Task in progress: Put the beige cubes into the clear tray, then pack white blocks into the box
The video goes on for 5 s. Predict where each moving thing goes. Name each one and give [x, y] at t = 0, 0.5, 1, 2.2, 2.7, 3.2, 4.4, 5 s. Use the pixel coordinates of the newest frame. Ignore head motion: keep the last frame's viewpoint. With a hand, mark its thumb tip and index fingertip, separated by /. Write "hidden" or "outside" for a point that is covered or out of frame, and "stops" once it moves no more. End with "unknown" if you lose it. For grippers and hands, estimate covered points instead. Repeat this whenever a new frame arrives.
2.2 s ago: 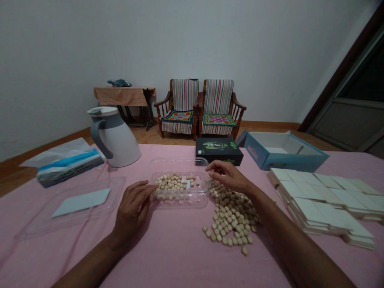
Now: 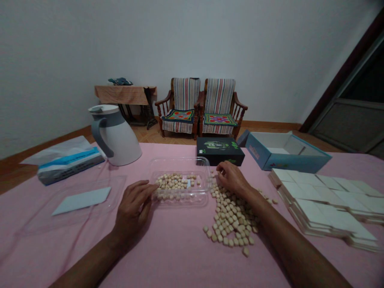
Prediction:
small beige cube: [217, 174] [209, 175] hidden hidden hidden hidden hidden hidden
right hand: [220, 174]/[218, 173] [210, 176]/[206, 175] [214, 170]/[209, 169] [210, 177]/[207, 175] [215, 175]/[209, 171] [219, 177]/[216, 180] [216, 170]/[211, 170] [219, 179]/[215, 180]

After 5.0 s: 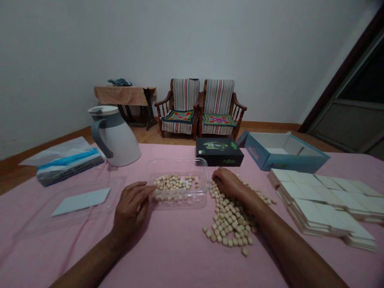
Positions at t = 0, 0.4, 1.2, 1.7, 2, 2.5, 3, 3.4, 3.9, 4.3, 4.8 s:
small beige cube: hidden hidden hidden [212, 182] [211, 182] [204, 172] hidden hidden hidden hidden hidden
small beige cube: hidden hidden hidden hidden hidden hidden hidden hidden [216, 180] [204, 174] hidden
right hand: [218, 179]/[214, 180] [212, 172]/[206, 171] [217, 173]/[211, 172] [214, 182]/[212, 182] [213, 183]/[212, 182] [208, 174]/[205, 173] [207, 178]/[202, 178] [218, 179]/[213, 179] [219, 179]/[217, 178] [208, 176]/[204, 175] [214, 171]/[208, 170]

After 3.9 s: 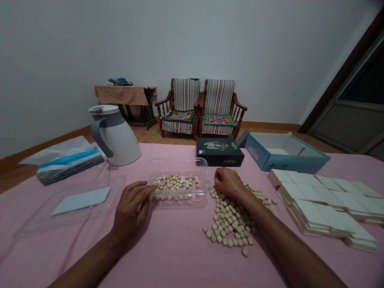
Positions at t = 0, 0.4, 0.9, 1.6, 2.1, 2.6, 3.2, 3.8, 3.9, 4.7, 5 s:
small beige cube: [216, 180] [204, 174] hidden hidden hidden hidden hidden hidden hidden hidden hidden
small beige cube: hidden hidden hidden [214, 183] [206, 171] hidden hidden hidden hidden hidden hidden
small beige cube: hidden hidden hidden hidden hidden hidden [209, 187] [208, 169] [203, 177] hidden hidden
right hand: [219, 179]/[217, 178] [208, 176]/[204, 175] [214, 171]/[208, 170] [216, 182]/[215, 183] [209, 173]/[206, 173] [212, 171]/[208, 171] [210, 189]/[210, 188] [211, 172]/[207, 169] [206, 178]/[202, 176] [211, 168]/[207, 169] [212, 185]/[209, 188]

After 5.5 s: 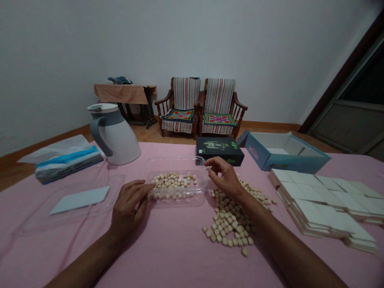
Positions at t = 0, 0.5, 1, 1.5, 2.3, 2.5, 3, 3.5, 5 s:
small beige cube: hidden hidden [209, 187] [211, 168] hidden hidden hidden hidden hidden
right hand: [210, 171]/[205, 167] [207, 177]/[200, 170] [211, 188]/[208, 187] [213, 171]/[209, 169] [205, 178]/[200, 177] [208, 173]/[203, 170] [208, 191]/[207, 190] [207, 175]/[203, 174] [212, 191]/[213, 188]

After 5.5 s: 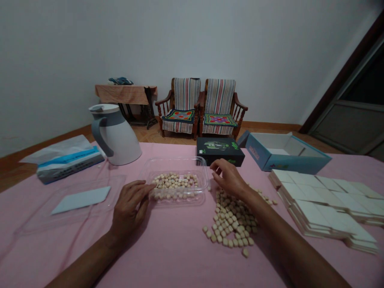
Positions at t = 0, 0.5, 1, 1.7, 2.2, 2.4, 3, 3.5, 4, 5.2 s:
small beige cube: [212, 171] [203, 175] hidden hidden hidden hidden hidden hidden hidden hidden
right hand: [215, 174]/[211, 172] [206, 177]/[201, 174] [215, 182]/[210, 182] [206, 175]/[203, 173] [206, 176]/[203, 175] [207, 174]/[203, 173] [219, 183]/[216, 183] [206, 177]/[202, 176] [217, 170]/[212, 168] [212, 168]/[207, 167]

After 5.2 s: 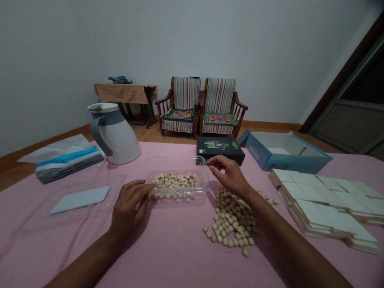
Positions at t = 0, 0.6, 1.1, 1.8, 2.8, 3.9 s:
right hand: [212, 168]/[207, 166] [225, 184]/[222, 185] [217, 168]/[214, 167] [210, 175]/[204, 174] [222, 177]/[218, 176] [223, 206]/[221, 199]

